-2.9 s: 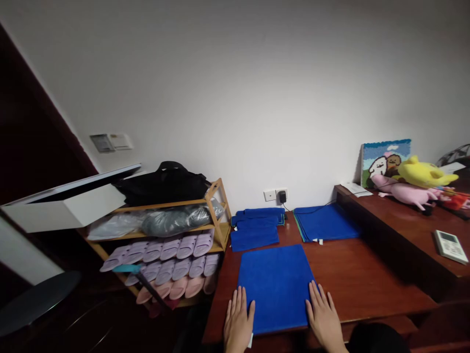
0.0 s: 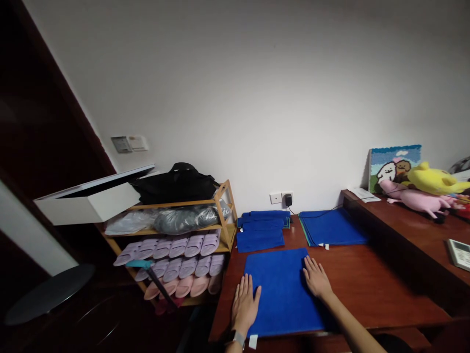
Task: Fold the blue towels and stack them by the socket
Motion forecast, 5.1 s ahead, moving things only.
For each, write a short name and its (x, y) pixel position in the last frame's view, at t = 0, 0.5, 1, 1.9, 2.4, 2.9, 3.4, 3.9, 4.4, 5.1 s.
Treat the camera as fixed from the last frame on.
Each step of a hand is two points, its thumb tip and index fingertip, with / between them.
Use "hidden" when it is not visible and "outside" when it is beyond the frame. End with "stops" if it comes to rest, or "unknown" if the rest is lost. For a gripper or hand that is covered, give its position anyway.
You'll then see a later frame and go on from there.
left hand: (260, 288)/(250, 275) (280, 276)/(274, 263) (274, 275)/(267, 265) (256, 279)/(249, 267) (290, 263)/(288, 253) (257, 264)/(250, 255) (257, 264)/(250, 255) (297, 263)/(292, 253) (251, 264)/(248, 256) (279, 256)/(279, 253)

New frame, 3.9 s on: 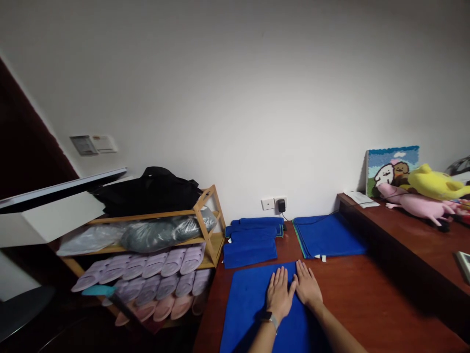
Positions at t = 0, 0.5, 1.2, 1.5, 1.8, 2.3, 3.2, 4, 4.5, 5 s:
left hand: (291, 280)/(286, 267) (239, 283)/(236, 272) (270, 274)/(272, 268) (218, 277)/(223, 269) (240, 267)/(244, 260) (265, 268)/(261, 261) (265, 276)/(258, 265) (299, 278)/(292, 263) (246, 278)/(241, 266) (301, 292)/(295, 273)

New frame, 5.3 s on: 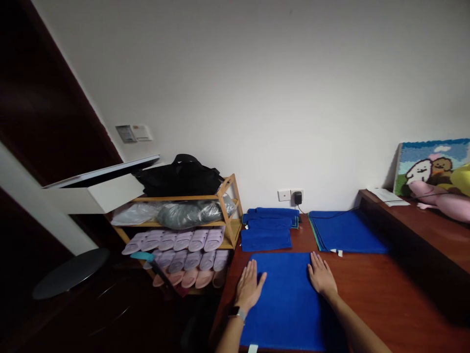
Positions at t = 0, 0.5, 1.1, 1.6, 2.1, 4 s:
left hand: (265, 274)/(257, 260) (260, 276)/(253, 262) (289, 282)/(284, 264) (276, 297)/(268, 278) unknown
right hand: (310, 265)/(312, 254) (314, 268)/(315, 256) (319, 299)/(320, 281) (319, 299)/(320, 281) (323, 308)/(323, 288) (319, 306)/(321, 288)

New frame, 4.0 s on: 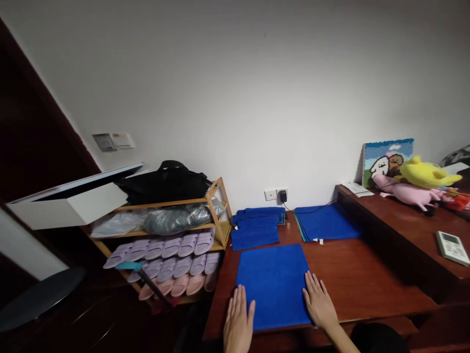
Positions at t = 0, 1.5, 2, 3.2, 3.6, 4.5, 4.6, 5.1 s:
left hand: (252, 303)/(246, 284) (253, 292)/(243, 279) (290, 276)/(283, 262) (255, 279)/(247, 267) (292, 270)/(287, 257) (254, 273)/(247, 262) (254, 273)/(246, 263) (267, 264)/(259, 254)
right hand: (303, 289)/(305, 274) (301, 280)/(302, 266) (300, 278)/(302, 265) (297, 267)/(299, 256) (298, 267)/(298, 256) (296, 259)/(298, 249) stops

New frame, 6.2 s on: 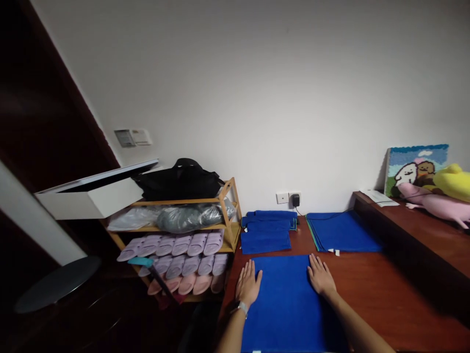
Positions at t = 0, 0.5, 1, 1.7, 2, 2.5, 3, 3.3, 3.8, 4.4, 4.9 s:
left hand: (261, 271)/(254, 260) (259, 270)/(253, 260) (307, 278)/(303, 265) (266, 277)/(258, 265) (265, 277)/(258, 265) (304, 269)/(301, 258) (261, 268)/(255, 258) (262, 267)/(256, 258) (279, 265)/(274, 253) (268, 275)/(262, 263) (267, 276)/(260, 264)

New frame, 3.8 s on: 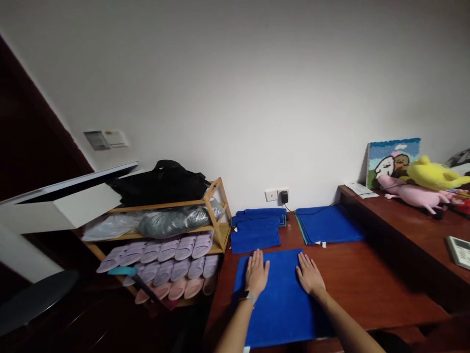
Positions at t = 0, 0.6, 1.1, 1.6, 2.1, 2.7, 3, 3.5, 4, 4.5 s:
left hand: (268, 263)/(264, 252) (258, 274)/(252, 262) (257, 275)/(250, 264) (283, 264)/(278, 253) (263, 266)/(258, 256) (248, 268)/(244, 258) (253, 265)/(248, 255) (270, 281)/(264, 267) (249, 282)/(244, 270) (291, 299)/(287, 279)
right hand: (297, 267)/(299, 255) (297, 268)/(299, 256) (296, 263)/(299, 251) (296, 263)/(298, 251) (296, 262)/(299, 251) (297, 267)/(299, 256) (298, 271)/(300, 259) (298, 271)/(300, 259) (298, 270)/(299, 258) (306, 302)/(306, 284)

